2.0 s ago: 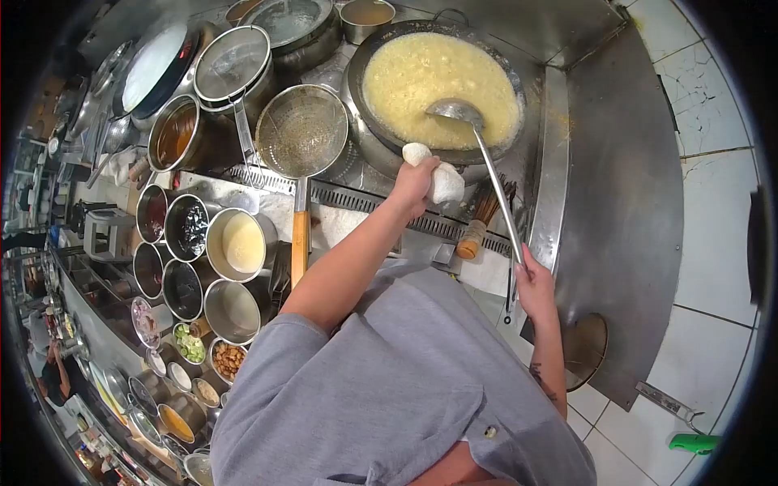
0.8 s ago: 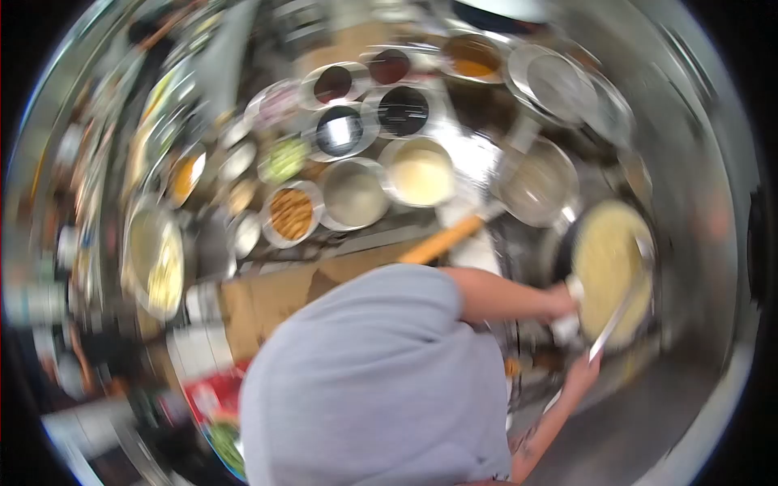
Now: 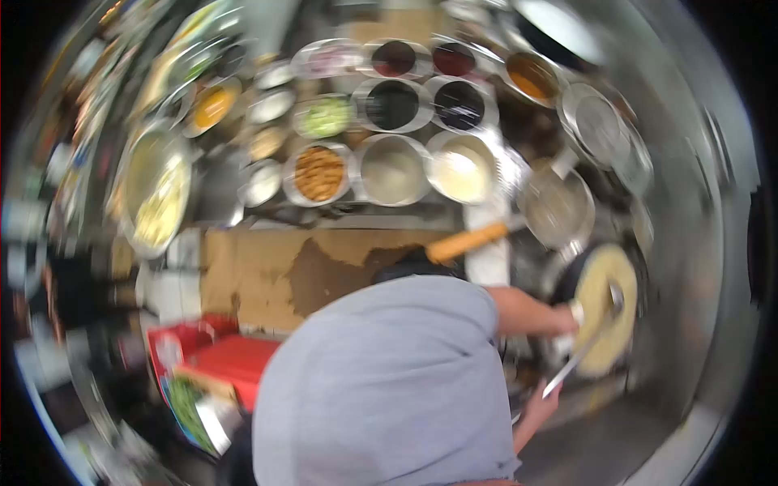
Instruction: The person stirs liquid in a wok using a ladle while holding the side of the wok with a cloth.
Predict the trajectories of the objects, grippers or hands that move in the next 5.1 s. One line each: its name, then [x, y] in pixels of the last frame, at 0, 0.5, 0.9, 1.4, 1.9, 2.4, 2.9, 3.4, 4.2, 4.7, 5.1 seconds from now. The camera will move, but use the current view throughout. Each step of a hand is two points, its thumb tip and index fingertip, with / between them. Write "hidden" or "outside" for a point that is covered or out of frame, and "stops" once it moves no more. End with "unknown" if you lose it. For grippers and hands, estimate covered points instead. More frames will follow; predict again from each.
long metal ladle: [587, 345] [570, 358] [555, 373] [571, 372] [594, 363] [605, 348] [590, 350] [578, 354] [573, 366] [597, 353] [603, 343]
right hand: [543, 383]/[558, 379] [520, 395]/[535, 394] [500, 417]/[509, 413] [522, 408]/[531, 406] [556, 393]/[565, 390] [572, 373]/[581, 371] [551, 384]/[559, 380] [531, 397]/[539, 392] [524, 401]/[534, 399] [556, 381]/[566, 381] [564, 370]/[578, 368]

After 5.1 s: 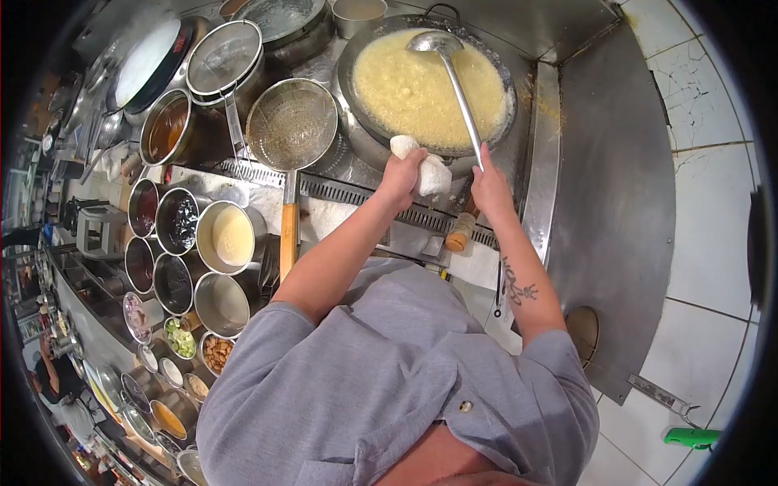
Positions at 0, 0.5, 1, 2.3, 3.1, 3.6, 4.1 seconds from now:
long metal ladle: [463, 106] [457, 112] [446, 144] [467, 133] [468, 114] [470, 149] [465, 177]
white cloth: [428, 170] [429, 170] [427, 170] [426, 170] [418, 186] [419, 231] [406, 232]
left hand: [424, 150]/[425, 151] [423, 149]/[426, 150] [424, 149]/[427, 150] [424, 150]/[425, 149] [418, 169]/[420, 167] [409, 234]/[404, 198] outside
right hand: [477, 169]/[485, 146] [470, 173]/[479, 144] [471, 222]/[475, 183] [486, 202]/[492, 184] [483, 168]/[487, 149] [483, 208]/[487, 188] [477, 240]/[483, 218]

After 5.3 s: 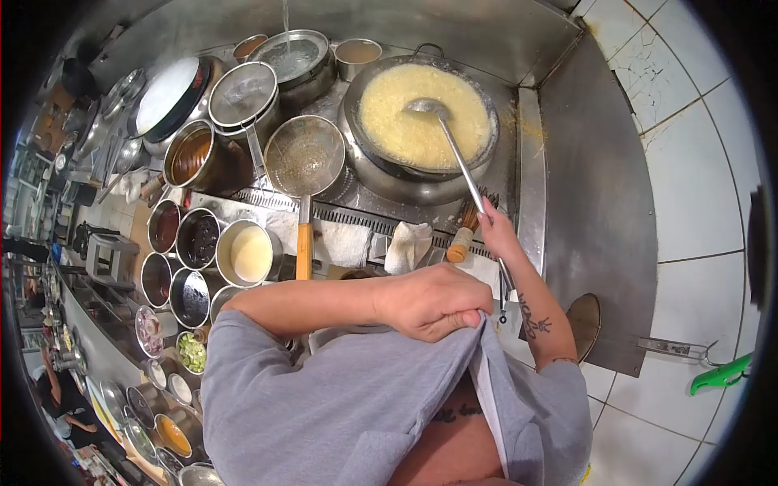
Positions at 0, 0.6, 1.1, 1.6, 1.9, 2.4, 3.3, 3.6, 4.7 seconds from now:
long metal ladle: [461, 162] [457, 134] [452, 133] [453, 155] [449, 163] [456, 184] [466, 163] [462, 144] [440, 150]
white cloth: [408, 245] [408, 245] [410, 239] [421, 243] [418, 240] [413, 217] [425, 185] [425, 185] [387, 215]
left hand: [478, 326]/[478, 318] [418, 267]/[417, 264] [419, 251]/[406, 236] [422, 257]/[411, 233] [419, 234]/[425, 219] [409, 207]/[425, 203] [423, 168]/[417, 167] [421, 170]/[416, 168] [383, 201]/[397, 203]
right hand: [480, 215]/[484, 200] [473, 177]/[477, 162] [473, 177]/[475, 161] [476, 208]/[478, 192] [474, 224]/[476, 206] [484, 260]/[486, 243] [488, 226]/[492, 210] [483, 202]/[487, 186] [463, 207]/[464, 194]

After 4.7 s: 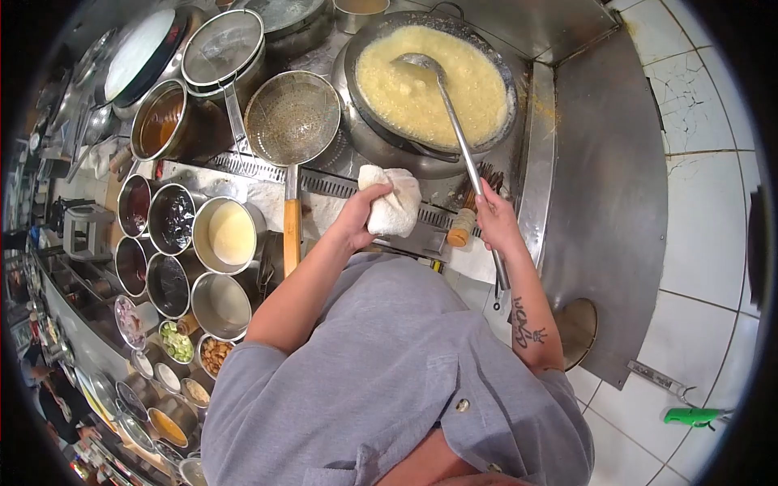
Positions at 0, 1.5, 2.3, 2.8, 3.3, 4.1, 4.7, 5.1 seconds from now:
long metal ladle: [458, 129] [477, 147] [477, 98] [468, 104] [465, 139] [488, 184] [479, 142] [476, 110]
white cloth: [391, 200] [437, 165] [435, 156] [434, 158] [435, 164] stops
left hand: [389, 185]/[403, 185] [434, 145]/[432, 147] [434, 147]/[415, 148] [434, 143]/[428, 138] [434, 146]/[432, 148] stops
right hand: [478, 199]/[479, 182] [495, 220]/[500, 201] [504, 154]/[506, 135] [487, 170]/[491, 155] [477, 210]/[486, 187] [512, 263]/[512, 245] [500, 214]/[503, 196] [495, 172]/[498, 155]

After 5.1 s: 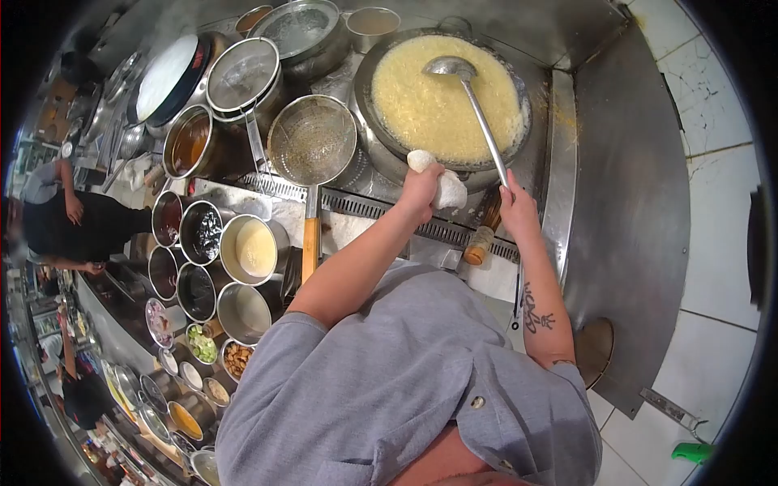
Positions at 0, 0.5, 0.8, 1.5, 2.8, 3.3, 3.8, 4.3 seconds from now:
long metal ladle: [484, 125] [473, 115] [474, 140] [482, 197] [478, 117] [466, 133] [469, 173] [498, 206]
white cloth: [444, 185] [445, 184] [441, 186] [446, 178] [445, 185] [399, 221] [422, 210] [449, 187]
left hand: [441, 165]/[440, 166] [440, 165]/[438, 165] [438, 167]/[436, 165] [442, 165]/[440, 163] [439, 167]/[437, 165] [394, 212]/[410, 207] [419, 189]/[428, 192] [446, 165]/[443, 160]
right hand: [505, 188]/[509, 170] [493, 176]/[497, 157] [495, 205]/[499, 186] [504, 269]/[511, 251] [500, 175]/[504, 159] [489, 193]/[493, 173] [499, 247]/[500, 224] [528, 288]/[529, 265]

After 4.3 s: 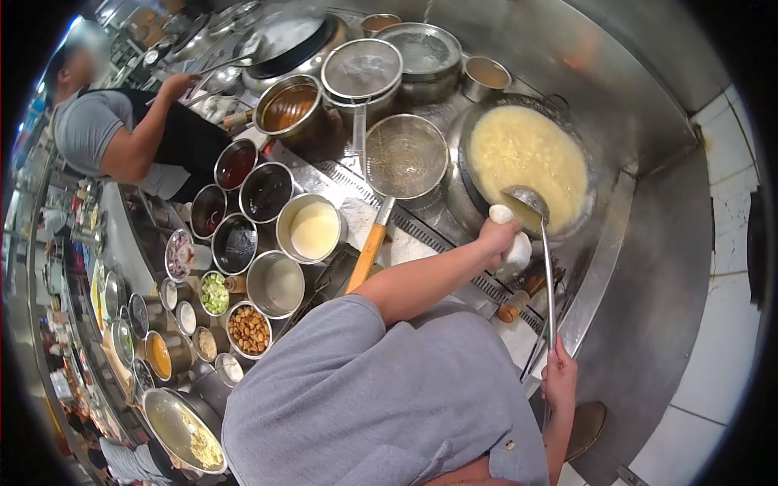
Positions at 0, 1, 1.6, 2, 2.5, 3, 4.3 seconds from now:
long metal ladle: [550, 275] [559, 205] [551, 210] [544, 233] [540, 266] [544, 262] [548, 190]
white cloth: [513, 244] [510, 244] [513, 242] [472, 247] [506, 244] stops
large black wok: [525, 166] [528, 168] [534, 174] [536, 175] [538, 180] [536, 176] [532, 172]
left hand: [518, 224]/[516, 220] [518, 227]/[515, 225] [518, 220]/[519, 225] [476, 228]/[487, 233] [507, 218]/[511, 226] [518, 225]/[515, 224] [517, 221]/[514, 222]
right hand: [552, 352]/[557, 334] [561, 261]/[567, 247] [550, 267]/[558, 252] [541, 302]/[548, 286] [533, 343]/[540, 326] [540, 338]/[548, 320] [552, 244]/[555, 236]

